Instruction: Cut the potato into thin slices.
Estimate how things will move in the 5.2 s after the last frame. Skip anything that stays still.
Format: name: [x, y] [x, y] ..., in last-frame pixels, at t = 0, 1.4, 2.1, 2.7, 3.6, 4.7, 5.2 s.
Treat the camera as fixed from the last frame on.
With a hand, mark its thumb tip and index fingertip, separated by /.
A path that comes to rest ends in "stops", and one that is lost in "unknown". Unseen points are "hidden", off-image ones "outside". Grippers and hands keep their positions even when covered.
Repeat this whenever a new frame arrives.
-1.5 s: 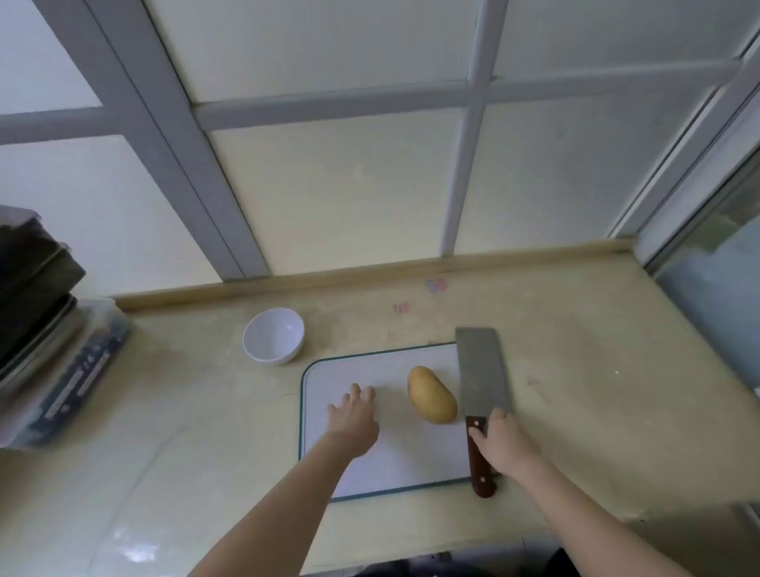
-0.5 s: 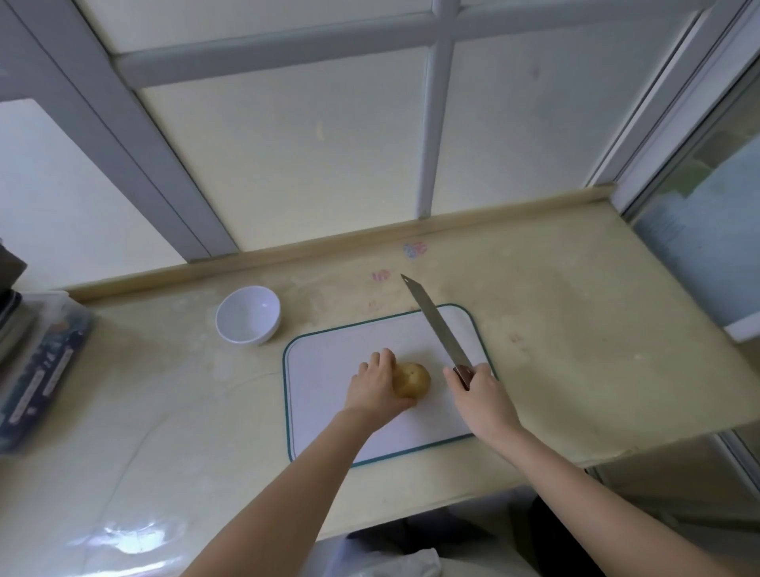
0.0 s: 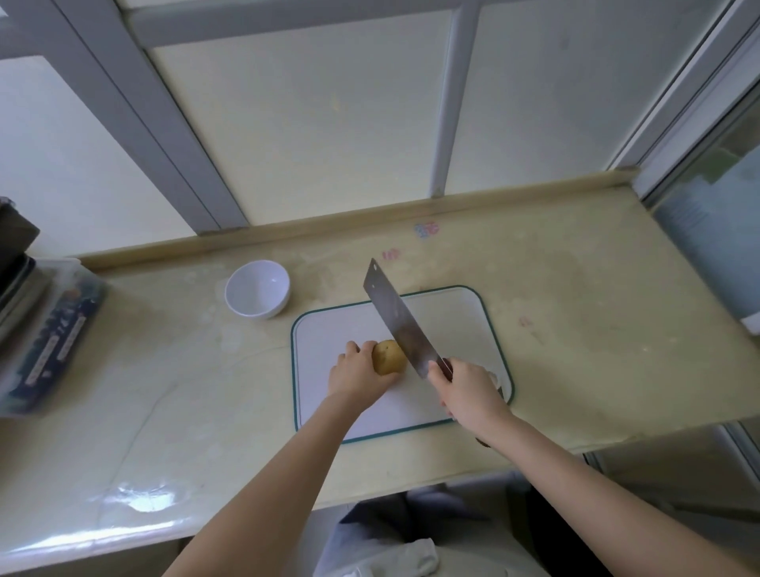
cleaver with brown wooden handle: [407, 332] [423, 340] [422, 339] [420, 349] [421, 331] [415, 338] [408, 335]
left hand: [399, 369]/[375, 342] [399, 362]/[386, 333] [402, 364]/[394, 340] [400, 365]/[392, 337] [401, 365]/[386, 331] [401, 368]/[394, 341] [400, 366]/[394, 337]
right hand: [430, 360]/[438, 386] [450, 370]/[469, 388] [449, 365]/[462, 390] [447, 385]/[468, 408] [449, 370]/[466, 394] [444, 373]/[459, 401] [437, 370]/[450, 395]

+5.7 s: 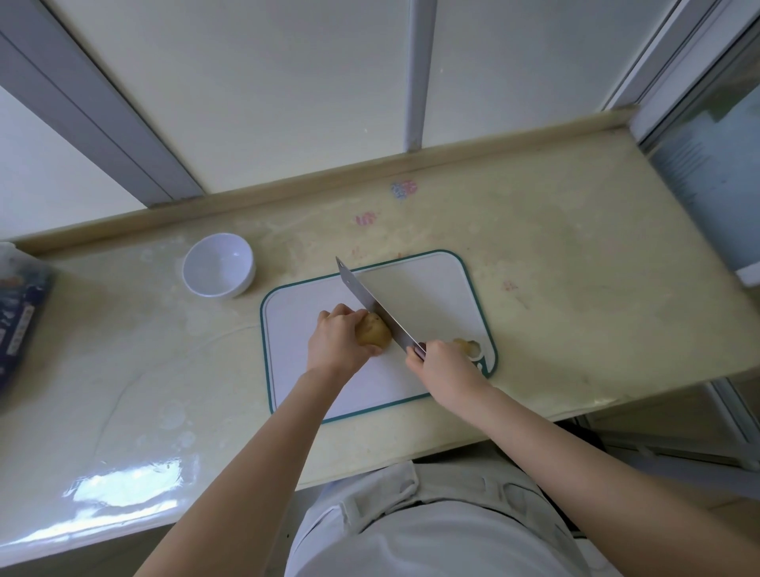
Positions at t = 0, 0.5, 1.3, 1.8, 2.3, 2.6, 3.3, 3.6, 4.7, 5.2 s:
cleaver with brown wooden handle: [381, 313] [388, 322] [395, 316] [389, 320] [387, 321] [388, 319] [380, 308] [391, 319] [381, 313] [369, 301]
left hand: [378, 343]/[370, 314] [377, 342]/[368, 310] [375, 343]/[356, 305] [369, 344]/[357, 312] [374, 339]/[360, 310] [375, 339]/[361, 310] [377, 339]/[368, 310] [374, 336]/[364, 306] stops
right hand: [412, 348]/[427, 373] [419, 363]/[440, 385] [424, 359]/[444, 384] [421, 359]/[443, 385] [421, 362]/[443, 386] [421, 357]/[442, 385] [405, 335]/[424, 363] [479, 374]/[434, 358] [409, 348]/[429, 370] [398, 334]/[412, 361]

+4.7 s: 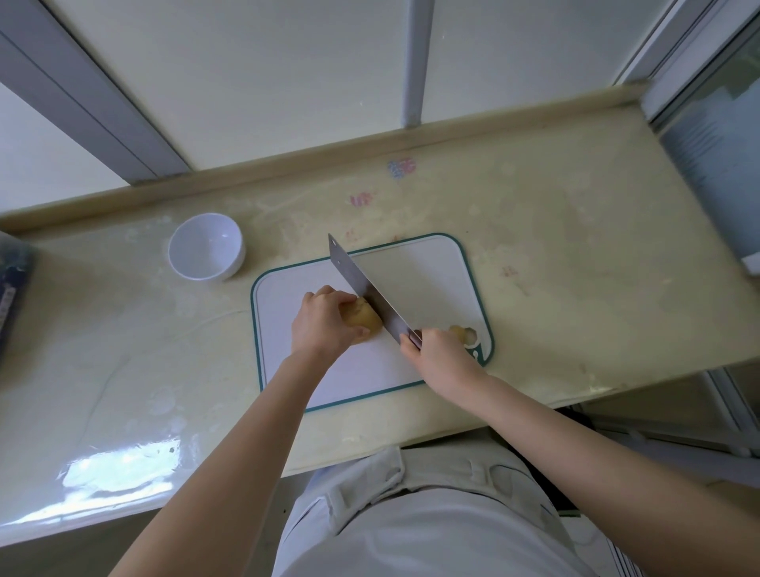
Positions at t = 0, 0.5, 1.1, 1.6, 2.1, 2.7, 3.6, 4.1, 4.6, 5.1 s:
cleaver with brown wooden handle: [375, 299] [363, 287] [362, 290] [372, 274] [368, 294] [368, 294] [360, 296] [374, 309] [358, 302] [362, 289]
left hand: [365, 324]/[353, 292] [366, 323]/[353, 290] [366, 328]/[351, 293] [365, 332]/[346, 306] [365, 330]/[348, 306] [368, 333]/[351, 310] [369, 333]/[351, 307] [365, 331]/[349, 303] [366, 332]/[346, 306] [359, 332]/[344, 307]
right hand: [404, 335]/[424, 359] [392, 321]/[407, 349] [394, 323]/[411, 347] [398, 316]/[421, 338] [403, 336]/[429, 359] [400, 328]/[416, 353] [390, 329]/[407, 350] [408, 351]/[424, 369] [395, 345]/[413, 361] [392, 314]/[421, 353]

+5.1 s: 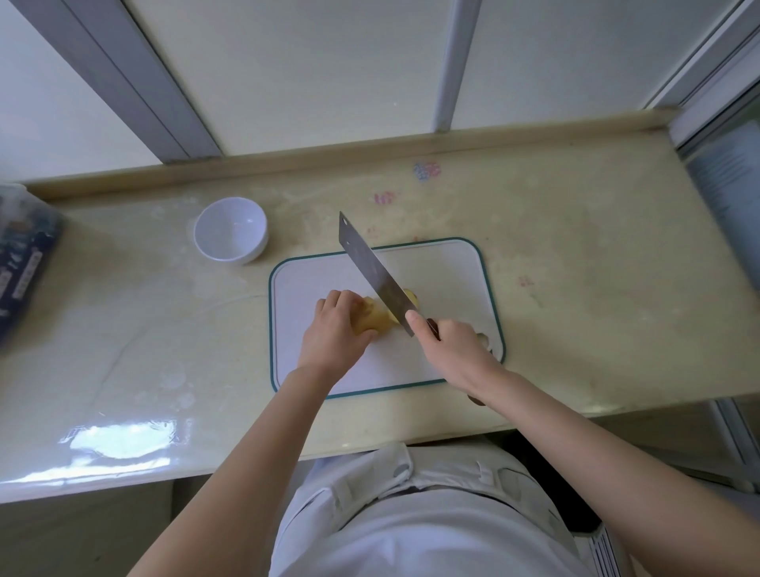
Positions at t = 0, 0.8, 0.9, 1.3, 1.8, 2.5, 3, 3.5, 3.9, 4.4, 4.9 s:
cleaver with brown wooden handle: [384, 282] [377, 298] [376, 298] [371, 289] [376, 294] [382, 305] [384, 311] [388, 310] [388, 289] [383, 302] [377, 299]
right hand: [411, 310]/[437, 351] [417, 325]/[437, 371] [412, 329]/[433, 369] [398, 316]/[423, 362] [405, 321]/[423, 358] [414, 333]/[424, 374] [408, 341]/[428, 383] [421, 328]/[436, 373] [422, 317]/[443, 364] [421, 331]/[441, 376] [415, 333]/[437, 372]

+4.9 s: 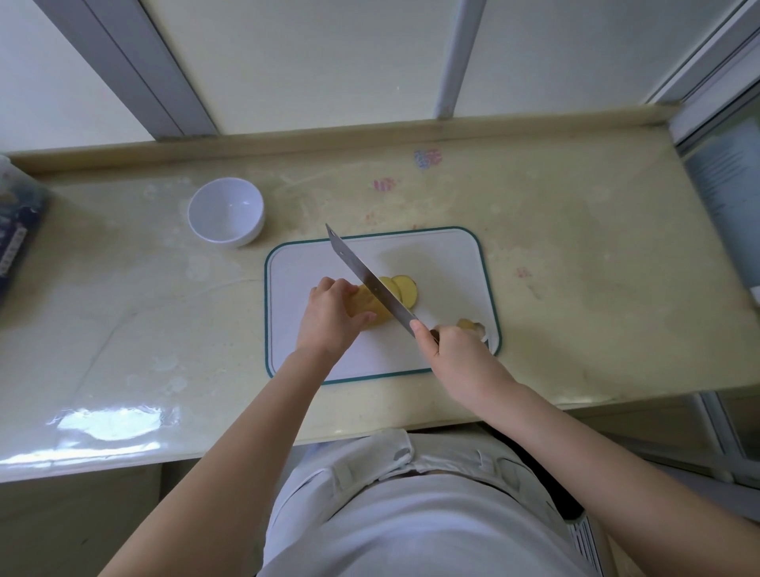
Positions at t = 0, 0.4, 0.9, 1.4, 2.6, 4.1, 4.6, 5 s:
right hand: [414, 320]/[435, 360] [402, 301]/[428, 347] [432, 327]/[426, 335] [395, 300]/[421, 345] [405, 322]/[425, 364] [415, 322]/[429, 364] [414, 329]/[431, 371] [408, 323]/[430, 366]

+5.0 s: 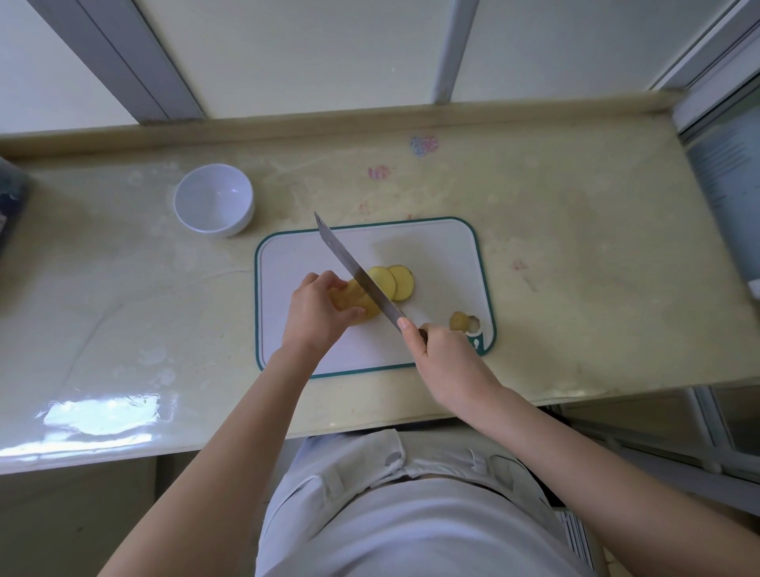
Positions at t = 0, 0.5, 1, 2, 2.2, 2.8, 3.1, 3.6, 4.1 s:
cleaver with brown wooden handle: [365, 280] [348, 260] [367, 284] [366, 290] [364, 288] [370, 281] [366, 273] [365, 280] [352, 269]
right hand: [400, 317]/[422, 360] [374, 278]/[394, 326] [399, 314]/[425, 361] [395, 325]/[419, 363] [395, 321]/[416, 361] [401, 305]/[420, 350] [402, 300]/[422, 348] [401, 308]/[422, 355] [380, 285]/[405, 334]

